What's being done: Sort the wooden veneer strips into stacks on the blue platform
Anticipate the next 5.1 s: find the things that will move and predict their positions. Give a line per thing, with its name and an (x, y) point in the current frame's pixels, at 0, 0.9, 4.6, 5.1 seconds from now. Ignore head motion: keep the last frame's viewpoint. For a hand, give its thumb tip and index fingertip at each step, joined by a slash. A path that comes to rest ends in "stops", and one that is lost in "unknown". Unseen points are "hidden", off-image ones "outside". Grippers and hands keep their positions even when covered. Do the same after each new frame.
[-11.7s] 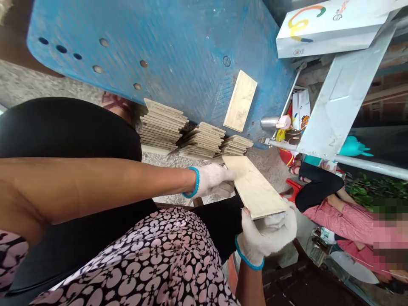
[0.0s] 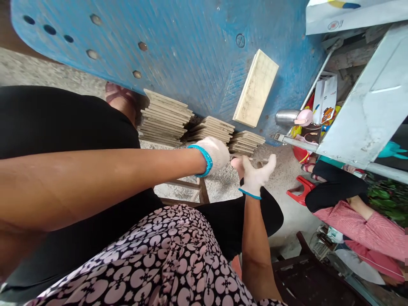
pale wooden veneer strip: (247, 159) (250, 133) (257, 89) (257, 89)
right hand: (245, 156)/(272, 155) (260, 129)/(270, 124) (232, 153)/(257, 151) (230, 149)/(256, 148)

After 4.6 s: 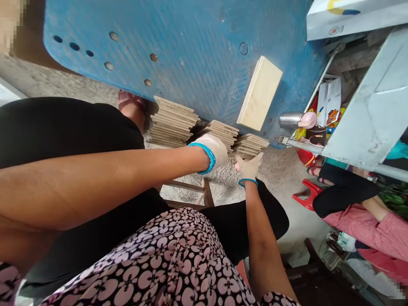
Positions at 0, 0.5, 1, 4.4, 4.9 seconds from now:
pale wooden veneer strip: (247, 155) (246, 154) (259, 169) (261, 86) (261, 86)
right hand: (236, 156)/(262, 154) (234, 152)/(260, 151) (258, 172)/(290, 168) (243, 153)/(267, 153) (237, 152)/(262, 150)

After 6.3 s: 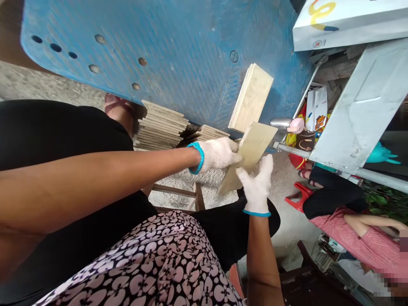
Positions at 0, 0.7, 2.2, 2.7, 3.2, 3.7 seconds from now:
pale wooden veneer strip: (249, 156) (249, 133) (253, 98) stops
pale wooden veneer strip: hidden hidden (241, 154) (239, 153) (249, 167) (270, 159)
left hand: (239, 162)/(232, 165) (239, 142)/(234, 151) unknown
right hand: (238, 168)/(269, 156) (236, 140)/(254, 131) (239, 152)/(260, 152) (227, 152)/(252, 155) (246, 164)/(273, 166) (274, 171)/(312, 163)

